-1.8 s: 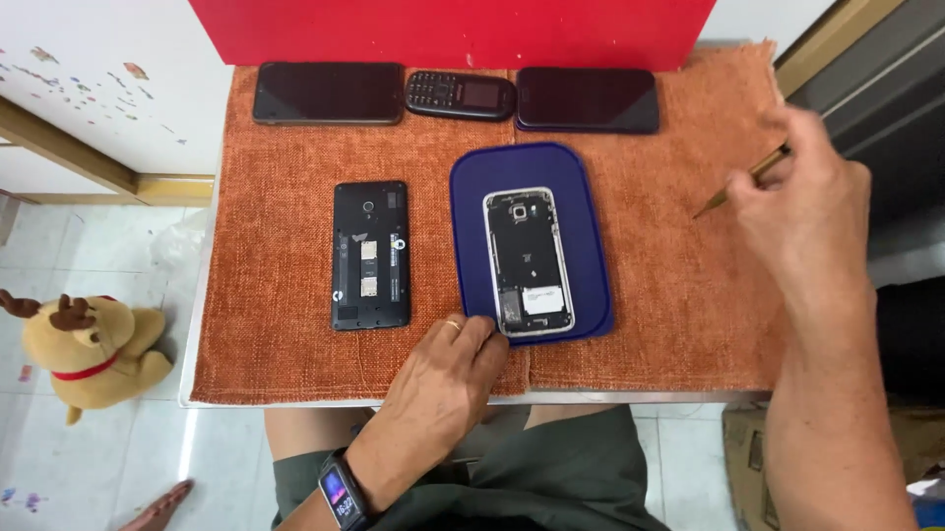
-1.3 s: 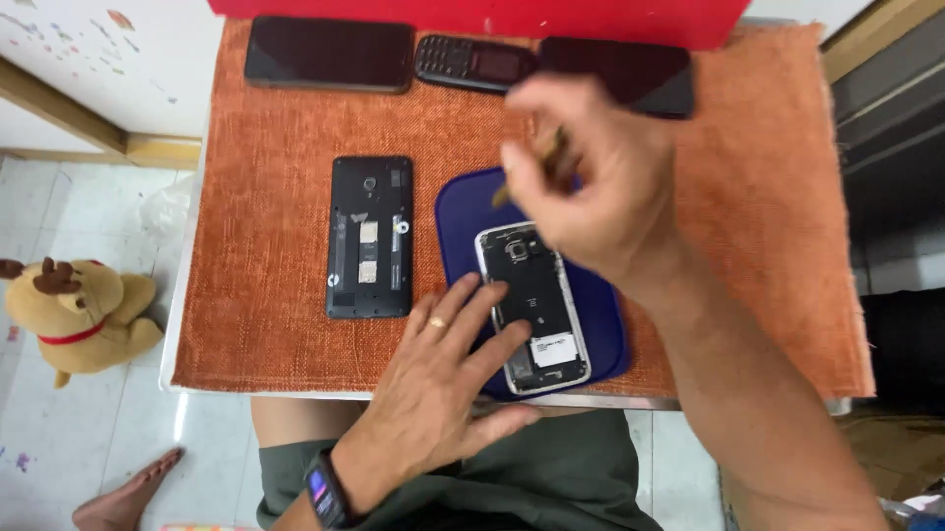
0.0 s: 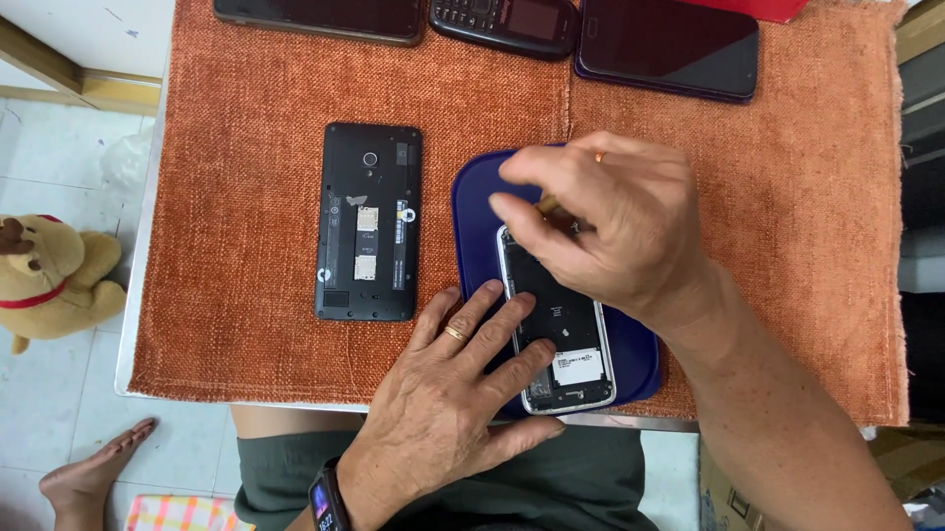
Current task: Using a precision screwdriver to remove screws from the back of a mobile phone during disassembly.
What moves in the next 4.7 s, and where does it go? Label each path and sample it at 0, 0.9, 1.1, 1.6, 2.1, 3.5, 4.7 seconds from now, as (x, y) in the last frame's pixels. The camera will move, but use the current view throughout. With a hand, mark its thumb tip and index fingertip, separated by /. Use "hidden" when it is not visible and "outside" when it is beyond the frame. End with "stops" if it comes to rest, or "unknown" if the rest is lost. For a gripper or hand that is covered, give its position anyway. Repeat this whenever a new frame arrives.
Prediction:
brass precision screwdriver: (549, 208) hidden hidden (537, 189) hidden hidden hidden
left hand: (564, 426)/(550, 349) (561, 415)/(546, 340) (560, 407)/(530, 325) (564, 407)/(535, 326) stops
right hand: (489, 184)/(508, 172) (497, 179)/(480, 177) (510, 170)/(479, 171) (535, 175)/(480, 159) (527, 147)/(488, 151) (524, 179)/(483, 163) (532, 165)/(488, 166)

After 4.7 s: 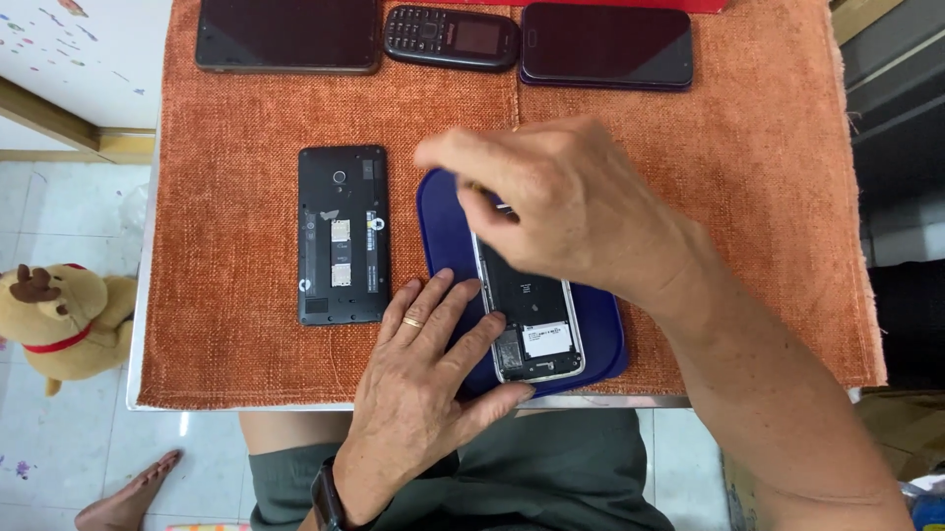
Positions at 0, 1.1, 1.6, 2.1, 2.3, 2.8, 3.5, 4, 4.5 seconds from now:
left hand: (531, 390)/(499, 320) (533, 388)/(502, 319) (534, 390)/(500, 320) (533, 384)/(504, 312) (537, 382)/(512, 307) (524, 367)/(507, 313) stops
right hand: (468, 162)/(423, 165) (457, 157)/(432, 154) (439, 168)/(433, 158) (475, 159)/(416, 144) (459, 151)/(447, 140) (471, 152)/(416, 147) (466, 153)/(440, 138) (461, 158)/(424, 138) (481, 171)/(415, 144)

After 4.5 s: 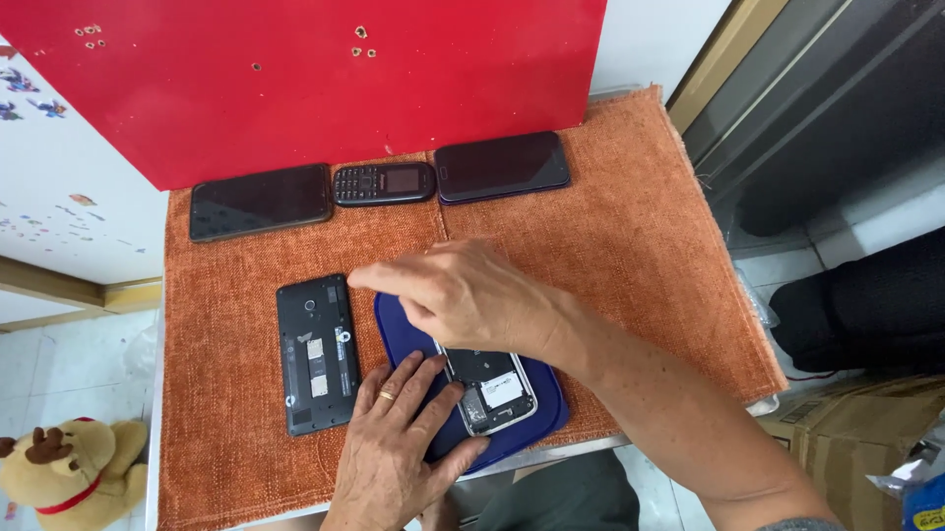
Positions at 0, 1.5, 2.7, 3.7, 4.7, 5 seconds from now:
right hand: (414, 283)/(355, 280) (404, 273)/(368, 266) (411, 281)/(353, 277) (389, 268)/(374, 265) (410, 258)/(394, 267) (405, 262)/(381, 275)

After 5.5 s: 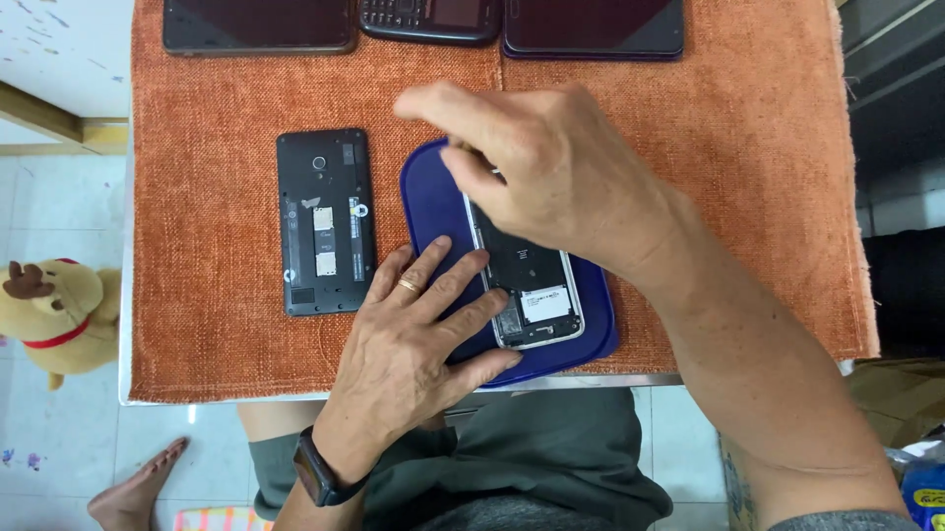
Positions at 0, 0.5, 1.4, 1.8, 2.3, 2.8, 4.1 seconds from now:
right hand: (449, 134)/(402, 111) (458, 127)/(402, 101) (470, 126)/(416, 117) (476, 136)/(406, 117) (419, 208)/(411, 18) (451, 113)/(415, 81) (444, 126)/(407, 110)

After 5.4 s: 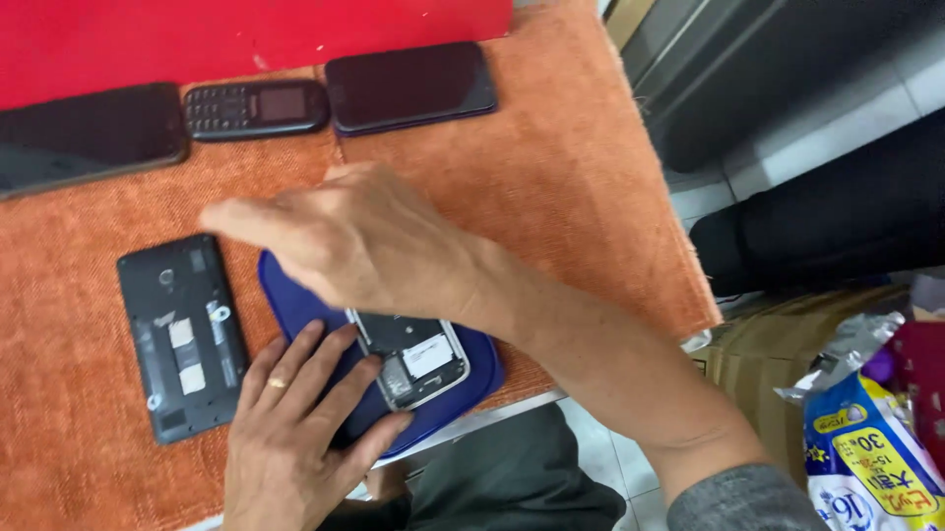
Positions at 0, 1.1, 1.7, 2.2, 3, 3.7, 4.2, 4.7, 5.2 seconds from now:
right hand: (283, 213)/(215, 216) (269, 210)/(226, 203) (267, 219)/(203, 198) (299, 234)/(209, 203) (280, 214)/(225, 200) (279, 213)/(238, 200) (279, 230)/(202, 224) (281, 218)/(207, 204) (267, 208)/(233, 196)

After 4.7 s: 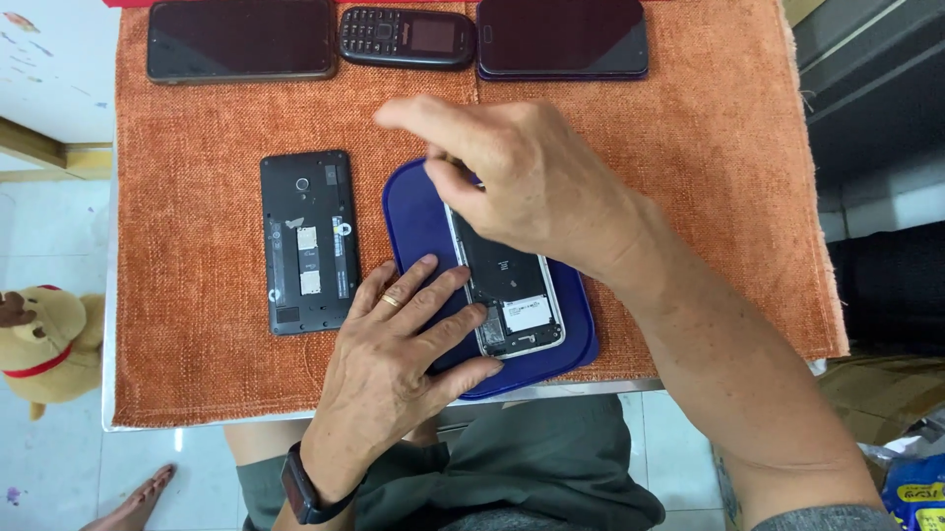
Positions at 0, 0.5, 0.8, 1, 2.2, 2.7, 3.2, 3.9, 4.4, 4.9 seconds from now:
brass precision screwdriver: hidden hidden hidden hidden (456, 159) (444, 169) (440, 167) (435, 165) (440, 165) (444, 166)
right hand: (434, 148)/(382, 118) (422, 135)/(403, 115) (424, 144)/(378, 119) (437, 140)/(376, 114) (417, 152)/(397, 112) (428, 159)/(363, 131) (420, 148)/(398, 122) (425, 152)/(373, 126) (434, 145)/(376, 114) (407, 159)/(369, 119)

